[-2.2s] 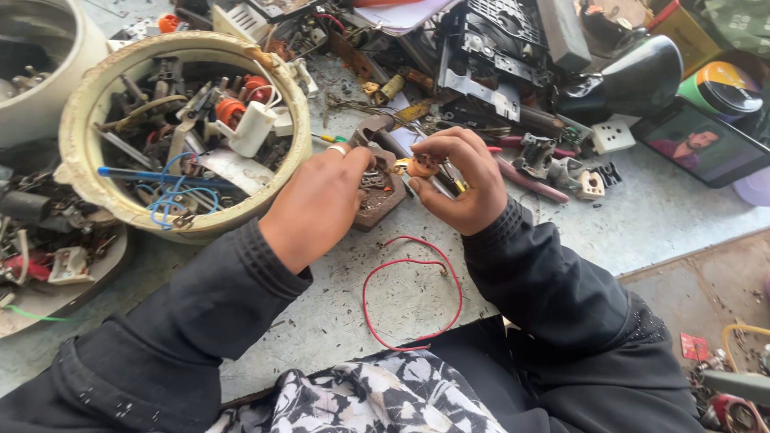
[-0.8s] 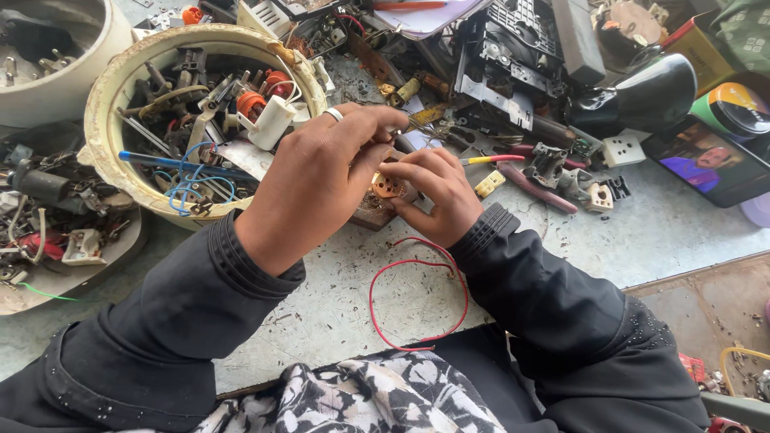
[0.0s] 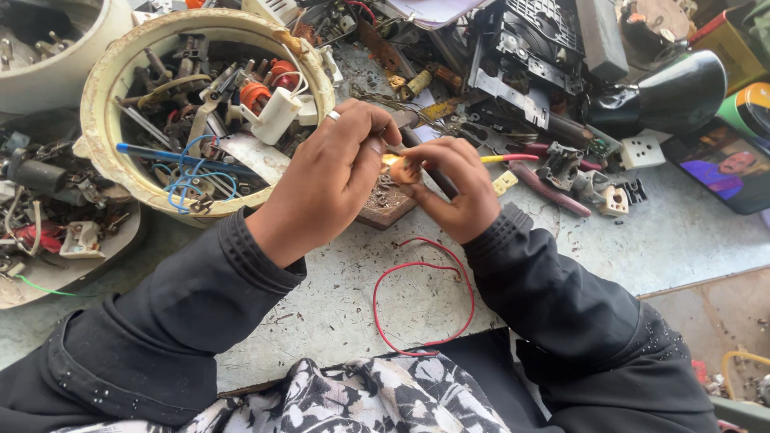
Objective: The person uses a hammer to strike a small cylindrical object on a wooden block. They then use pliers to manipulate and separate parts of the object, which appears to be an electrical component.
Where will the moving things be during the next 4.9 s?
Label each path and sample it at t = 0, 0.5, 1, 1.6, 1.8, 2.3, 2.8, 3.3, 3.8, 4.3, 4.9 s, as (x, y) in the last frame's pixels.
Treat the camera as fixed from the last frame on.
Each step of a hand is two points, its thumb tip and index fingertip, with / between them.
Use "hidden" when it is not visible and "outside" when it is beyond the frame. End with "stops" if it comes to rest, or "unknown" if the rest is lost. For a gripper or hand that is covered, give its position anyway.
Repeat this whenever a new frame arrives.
orange cylindrical electrical component: (404, 171) (421, 176) (437, 182) (438, 177) (441, 173) (419, 190) (400, 191) (413, 198) stops
thin metal nail: (387, 146) (397, 173) hidden hidden hidden hidden hidden hidden hidden hidden hidden
left hand: (377, 142)/(389, 133) (398, 186)/(396, 160) (411, 203)/(404, 181) (410, 215)/(398, 173) (412, 186)/(402, 163) (376, 181)/(399, 181) (401, 182)/(392, 158) (425, 179)/(432, 166) (421, 180)/(430, 163) stops
right hand: (413, 190)/(409, 155) (419, 193)/(423, 155) (448, 192)/(431, 165) (452, 191)/(442, 159) (452, 188)/(445, 154) (425, 208)/(419, 175) (411, 205)/(397, 181) (410, 207)/(408, 178) stops

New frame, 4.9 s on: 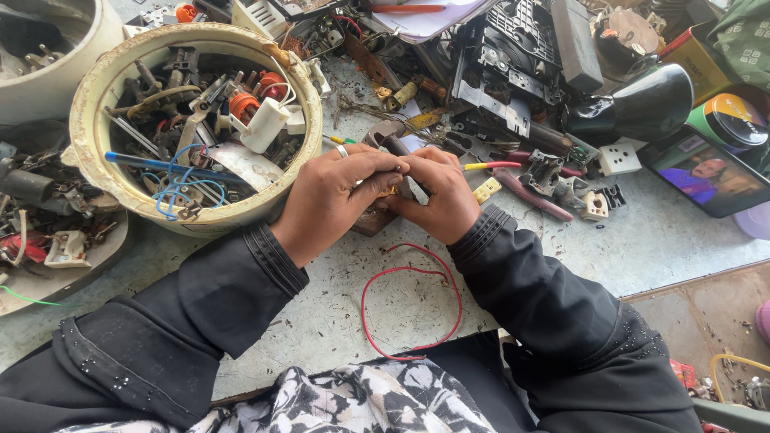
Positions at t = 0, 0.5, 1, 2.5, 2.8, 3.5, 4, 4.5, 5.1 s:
orange cylindrical electrical component: (392, 190) (391, 191) (391, 191) (385, 198) (380, 200) (376, 193) (365, 209) (356, 206) (351, 209)
claw hammer with dark handle: (415, 183) (415, 183) (415, 183) (415, 183) (415, 183) (418, 182) (425, 160) (474, 194) (489, 214)
thin metal nail: hidden hidden (398, 171) (391, 174) (388, 176) (380, 170) (375, 174) (371, 178) (365, 180)
left hand: (391, 177)/(400, 161) (391, 180)/(400, 163) (394, 183)/(400, 167) (383, 184)/(389, 171) (383, 188)/(389, 173) (380, 178)/(382, 169) (370, 198)/(374, 182) (363, 193)/(367, 178) (357, 195)/(358, 179)
right hand: (386, 205)/(387, 172) (385, 205)/(385, 175) (384, 205)/(386, 168) (380, 211)/(388, 162) (435, 232)/(442, 167) (433, 226)/(448, 196) (458, 191)/(462, 161) (488, 258)/(503, 193) (479, 270)/(514, 199)

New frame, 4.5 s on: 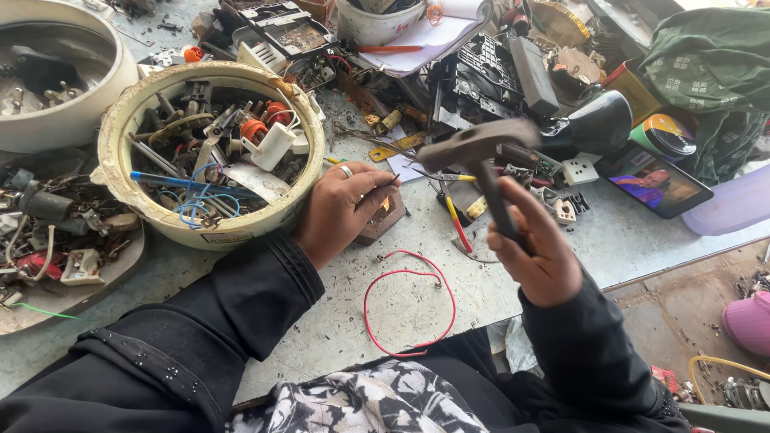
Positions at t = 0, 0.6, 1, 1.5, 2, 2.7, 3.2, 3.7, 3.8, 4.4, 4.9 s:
claw hammer with dark handle: (487, 183) (507, 192) (517, 197) (503, 191) (469, 197) (505, 211) (456, 198) (470, 193) (529, 198) (469, 197) (468, 196)
right hand: (499, 241)/(507, 185) (496, 247)/(522, 183) (494, 240)/(505, 192) (495, 248)/(519, 194) (467, 249)/(482, 201) (475, 263)/(496, 209) (463, 256)/(479, 205) (488, 258)/(502, 210) (497, 249)/(531, 199) (486, 258)/(501, 210) (468, 257)/(484, 210)

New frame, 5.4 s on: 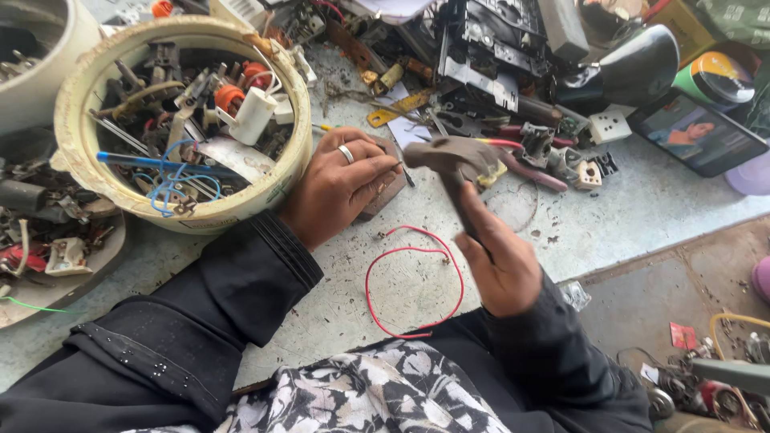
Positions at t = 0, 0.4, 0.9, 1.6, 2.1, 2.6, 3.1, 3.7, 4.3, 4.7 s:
orange cylindrical electrical component: (380, 188) (375, 181) (370, 177) (369, 176) (381, 173) (376, 176) (359, 166) (361, 155) stops
claw hammer with dark handle: (452, 184) (503, 176) (478, 175) (505, 176) (453, 174) (528, 157) (458, 168) (451, 167) (413, 155) (444, 147)
thin metal nail: (397, 164) (387, 158) (384, 156) (387, 155) (388, 157) (383, 158) (357, 135) (351, 138) (361, 143) (363, 143)
left hand: (388, 183)/(394, 163) (382, 172)/(384, 159) (377, 168)/(380, 155) (375, 171)/(381, 155) (376, 174)/(382, 158) (370, 168)/(378, 153) (359, 146)/(365, 141) (355, 148)/(361, 140) (353, 154)/(361, 141) (354, 155)/(360, 144)
right hand: (473, 238)/(491, 186) (493, 231)/(522, 175) (471, 231)/(493, 178) (476, 235)/(490, 190) (466, 231)/(482, 172) (508, 227)/(533, 173) (459, 228)/(473, 176) (453, 225)/(465, 172) (447, 207)/(450, 149) (450, 209)/(462, 146)

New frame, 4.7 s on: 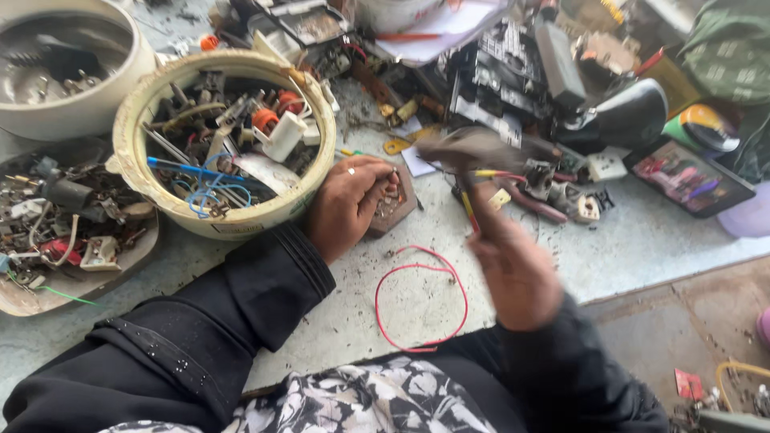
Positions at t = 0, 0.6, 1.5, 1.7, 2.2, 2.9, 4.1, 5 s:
orange cylindrical electrical component: (391, 189) (388, 192) (391, 188) (394, 182) (391, 176) (387, 169) (399, 168) (402, 170)
claw hammer with dark handle: (469, 182) (455, 184) (445, 199) (441, 189) (440, 177) (433, 170) (461, 161) (489, 165)
thin metal nail: (391, 174) (389, 176) (386, 174) (387, 167) hidden hidden (392, 158) (400, 163)
left hand: (383, 185)/(389, 175) (379, 187)/(386, 175) (385, 183)/(386, 173) (387, 178)/(386, 164) (385, 175)/(389, 162) (380, 171)/(383, 166) (391, 172)/(392, 165) (393, 176)/(394, 167)
right hand: (472, 238)/(487, 182) (470, 250)/(480, 201) (451, 252)/(460, 198) (450, 242)/(455, 189) (464, 231)/(461, 180) (464, 218)/(466, 163) (485, 213)/(481, 176) (515, 225)/(517, 174)

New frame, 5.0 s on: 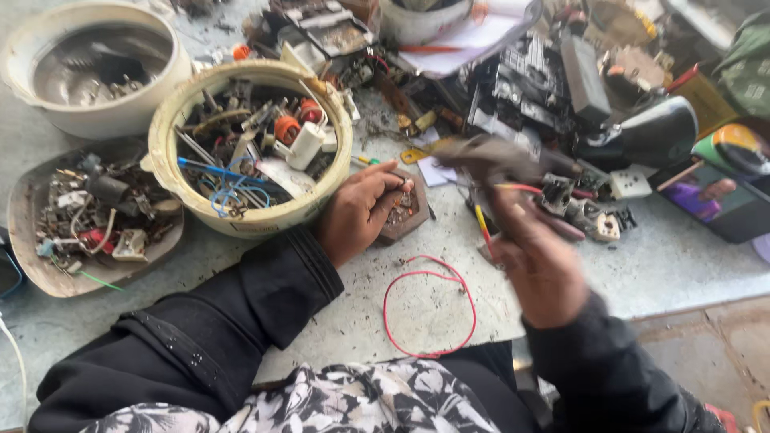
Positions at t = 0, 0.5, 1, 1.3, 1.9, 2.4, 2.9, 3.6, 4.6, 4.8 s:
orange cylindrical electrical component: (405, 188) (405, 187) (400, 182) (397, 180) (403, 174) (419, 168) (439, 156) (430, 164) (413, 170) (408, 171)
claw hammer with dark handle: (490, 188) (555, 187) (427, 208) (545, 162) (438, 138) stops
thin metal nail: (403, 180) (401, 179) (403, 173) (404, 170) (408, 162) hidden hidden (382, 184) hidden hidden
left hand: (396, 193)/(398, 184) (398, 193)/(401, 186) (389, 197)/(395, 184) (391, 183)/(397, 177) (406, 179)/(410, 158) (400, 191)/(413, 166) (388, 179)/(386, 174) (389, 154)/(395, 145) (401, 176)/(404, 163) (397, 193)/(398, 180)
right hand: (513, 248)/(517, 197) (502, 252)/(505, 194) (447, 247)/(445, 196) (527, 231)/(559, 170) (434, 163)/(413, 134) (422, 184)/(415, 153) (456, 149)/(426, 145) (432, 162)/(427, 148) (412, 185)/(417, 173) (409, 196)/(412, 178)

